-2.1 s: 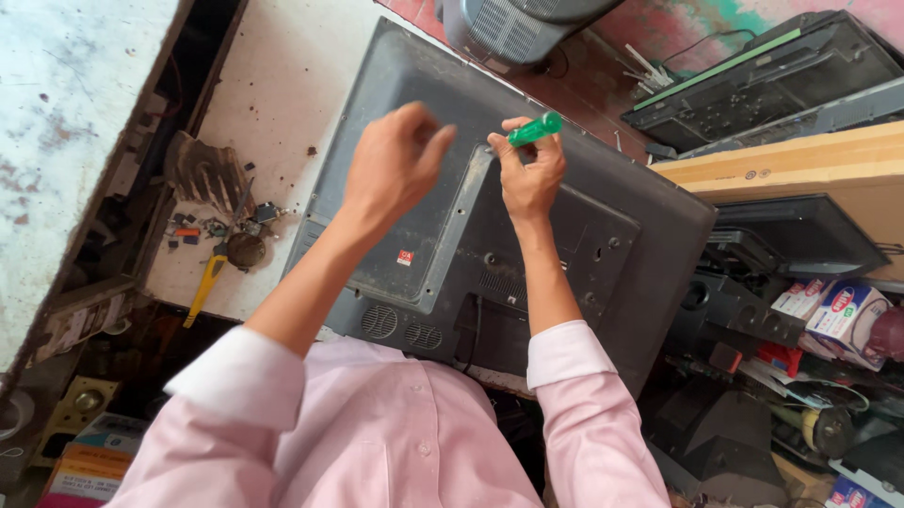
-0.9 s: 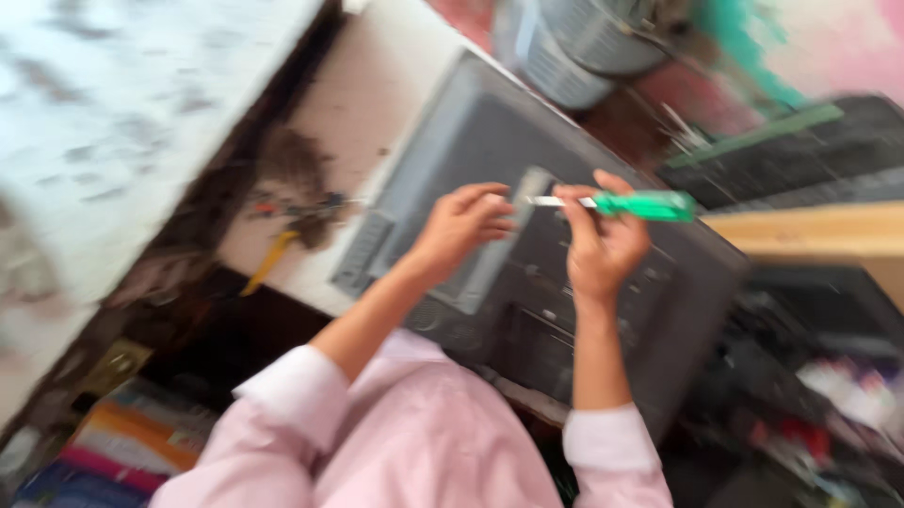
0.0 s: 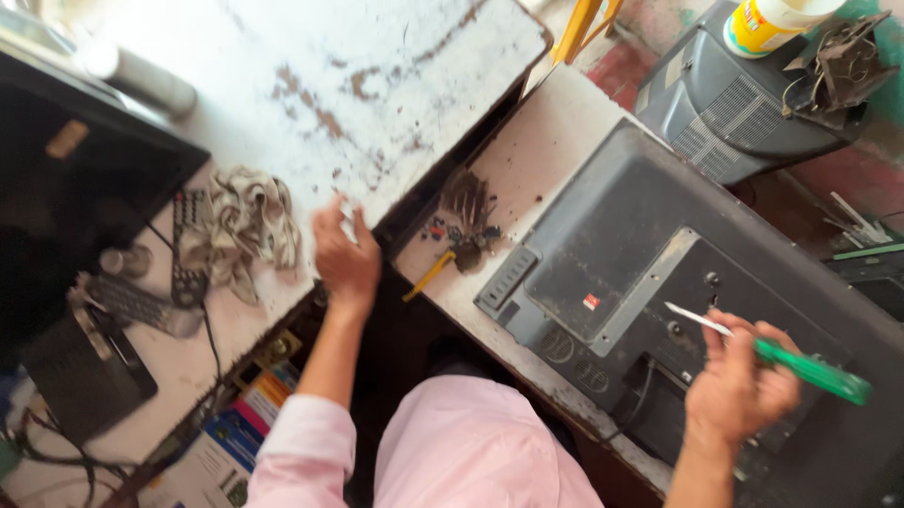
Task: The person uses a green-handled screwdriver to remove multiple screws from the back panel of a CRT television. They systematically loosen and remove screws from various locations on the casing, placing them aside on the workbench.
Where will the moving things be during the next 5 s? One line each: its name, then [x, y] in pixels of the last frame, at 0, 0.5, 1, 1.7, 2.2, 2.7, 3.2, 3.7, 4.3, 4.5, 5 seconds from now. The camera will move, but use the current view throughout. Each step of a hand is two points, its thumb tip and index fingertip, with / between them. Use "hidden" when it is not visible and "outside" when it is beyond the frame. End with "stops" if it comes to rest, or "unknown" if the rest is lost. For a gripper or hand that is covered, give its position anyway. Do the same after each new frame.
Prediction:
green-handled screwdriver: [771, 353] [861, 446] outside [830, 308] [845, 299] [857, 296] [836, 304] [833, 295] [831, 283] [797, 281] [808, 293]
left hand: [357, 210]/[342, 198] [556, 315]/[562, 291] [593, 351]/[596, 328] [565, 347]/[562, 327] [586, 339]/[585, 322] [770, 324]/[794, 291] [830, 304]/[836, 290] [870, 319]/[876, 287] outside/[808, 281] [854, 281]/[777, 270] [644, 299]/[628, 295]
right hand: [738, 332]/[757, 326] [825, 420]/[848, 416] [903, 377]/outside [809, 307]/[863, 297] [826, 301]/[857, 284] [831, 297]/[872, 273] [784, 306]/[837, 280] [774, 291]/[790, 287] [772, 284]/[791, 283] [767, 284]/[778, 274] [774, 283]/[795, 276]

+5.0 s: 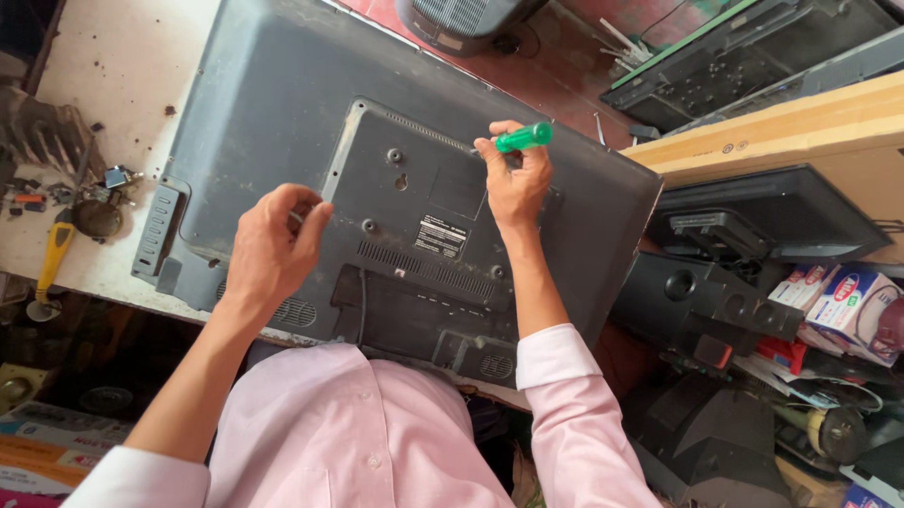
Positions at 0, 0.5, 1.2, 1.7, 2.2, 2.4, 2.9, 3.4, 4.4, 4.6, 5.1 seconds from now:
green-handled screwdriver: [513, 141] [523, 136] [466, 220] [489, 240] [642, 291] [630, 229] [607, 190] [605, 202] hidden hidden [589, 194]
left hand: [327, 206]/[316, 205] [340, 227]/[335, 219] [298, 211]/[311, 210] outside unknown
right hand: [483, 140]/[497, 126] [500, 138]/[515, 116] [429, 214]/[454, 196] [463, 235]/[488, 218] [625, 275]/[645, 270] [612, 219]/[629, 215] [586, 182]/[600, 180] [584, 191]/[602, 189] [572, 207]/[567, 202] [569, 212]/[576, 198] [568, 191]/[585, 173]

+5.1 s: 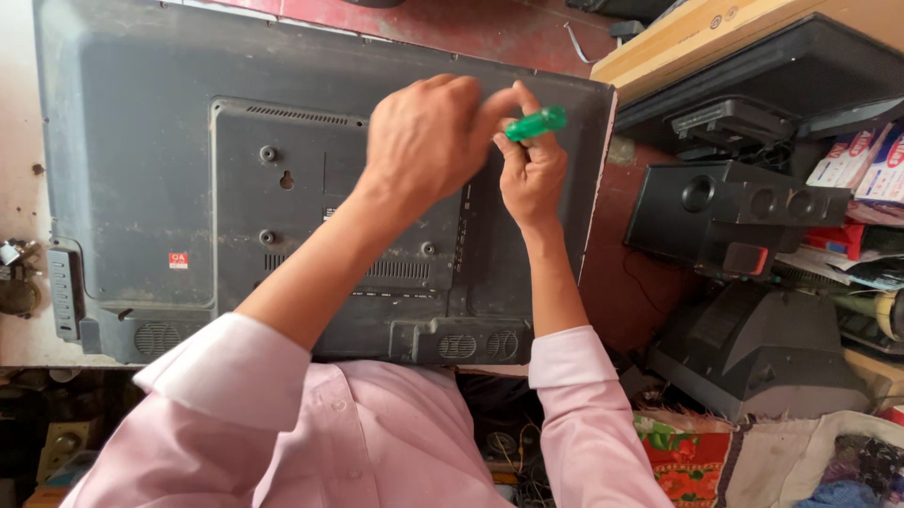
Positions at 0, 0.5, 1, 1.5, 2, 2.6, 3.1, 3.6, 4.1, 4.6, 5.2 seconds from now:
green-handled screwdriver: [523, 130] [527, 126] [569, 154] [533, 214] [519, 208] [530, 207] [540, 183] [540, 192] [541, 200] [529, 194] [532, 202]
left hand: [514, 106]/[461, 125] [471, 172]/[469, 139] [480, 143]/[482, 140] [414, 110]/[407, 102] [523, 223]/[539, 190] [552, 212]/[517, 201] [535, 209]/[543, 193] [564, 222]/[490, 200] [547, 229]/[486, 203] [469, 216]/[467, 196] [477, 205]/[475, 205]
right hand: [499, 133]/[511, 107] [497, 134]/[513, 108] [537, 154]/[556, 136] [509, 210]/[525, 199] [498, 212]/[512, 206] [494, 200]/[518, 201] [499, 196]/[510, 189] [498, 199]/[511, 190] [492, 200]/[505, 198] [493, 194]/[513, 171] [506, 200]/[523, 174]

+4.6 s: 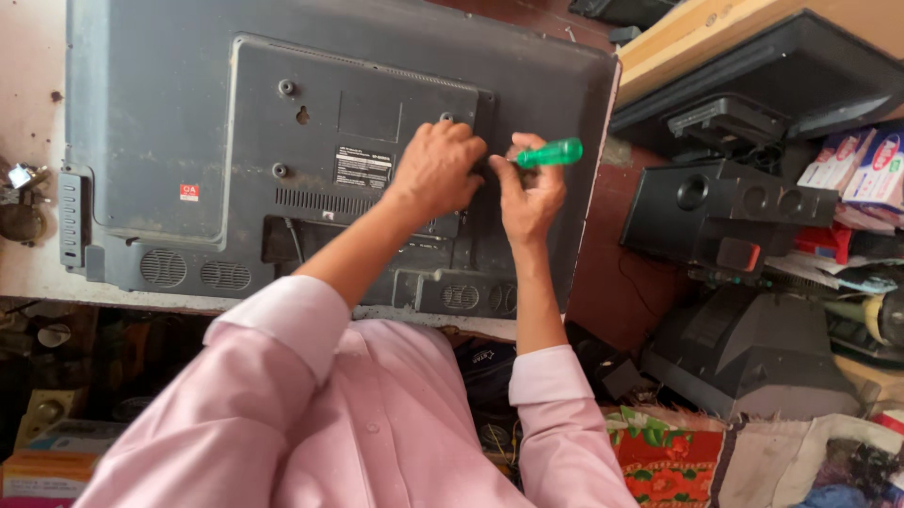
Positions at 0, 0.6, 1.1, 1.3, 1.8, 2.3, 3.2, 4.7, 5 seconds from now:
green-handled screwdriver: [534, 157] [537, 163] [557, 110] [539, 103] [501, 95] [534, 92] [517, 100] [519, 213] [505, 209]
left hand: [475, 180]/[473, 160] [482, 171]/[480, 172] [455, 144]/[446, 143] [408, 143]/[404, 148] [509, 99]/[510, 67] [561, 104]/[503, 84] [470, 135]/[473, 108] [403, 129]/[406, 128] [439, 175]/[449, 172]
right hand: [499, 157]/[520, 133] [511, 162]/[529, 135] [526, 107]/[546, 92] [509, 101]/[526, 87] [485, 107]/[498, 101] [498, 112]/[517, 95] [488, 104]/[498, 78] [492, 208]/[505, 199] [480, 207]/[493, 201]

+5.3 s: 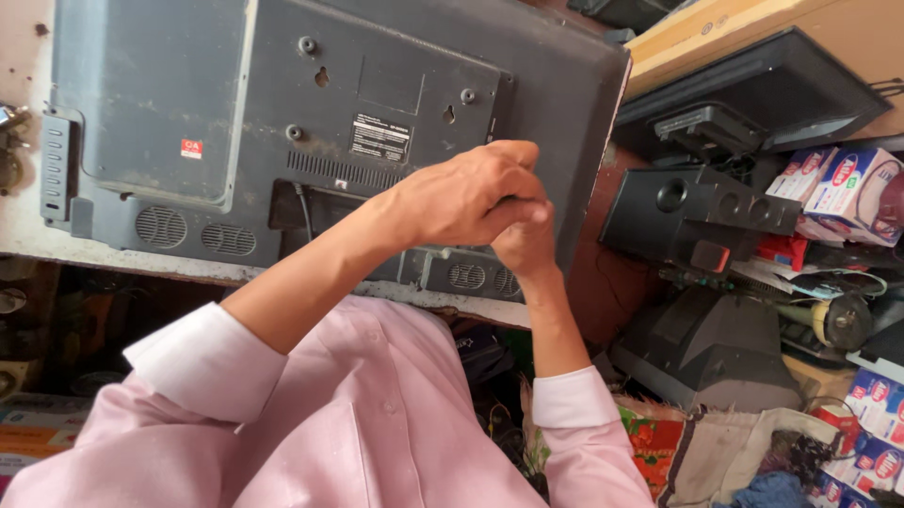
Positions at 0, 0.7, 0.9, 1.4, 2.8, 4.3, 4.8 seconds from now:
green-handled screwdriver: [521, 190] [531, 185] [535, 184] [523, 192] [514, 212] hidden [488, 201]
left hand: [537, 223]/[543, 208] [566, 213]/[527, 181] [547, 212]/[540, 179] [458, 195]/[465, 183] [376, 131]/[380, 132] [462, 218]/[448, 202] [436, 199]/[447, 185]
right hand: [483, 199]/[490, 186] [494, 190]/[512, 180] [486, 196]/[501, 193] [486, 186]/[502, 162] [487, 205]/[503, 194] [505, 181]/[494, 213] [491, 205]/[493, 170]

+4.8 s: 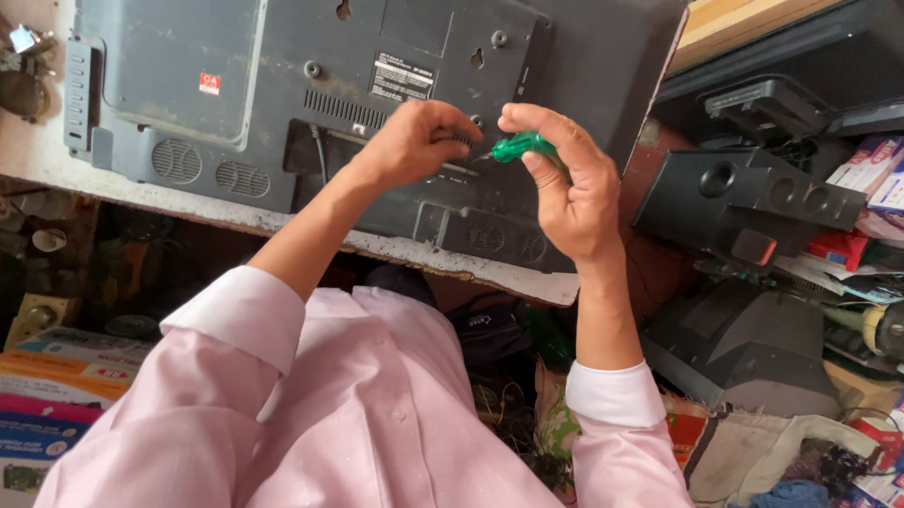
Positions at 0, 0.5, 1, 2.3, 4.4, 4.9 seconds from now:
green-handled screwdriver: [514, 147] [517, 148] [541, 162] [619, 169] [437, 124] [412, 124]
left hand: [461, 155]/[473, 141] [470, 168]/[473, 153] [471, 164]/[483, 159] [451, 134]/[456, 134] outside [288, 127]/[275, 62]
right hand: [518, 152]/[523, 112] [486, 158]/[509, 123] [505, 156]/[524, 141] [584, 157]/[614, 142] [405, 115]/[409, 117] [391, 122]/[395, 117]

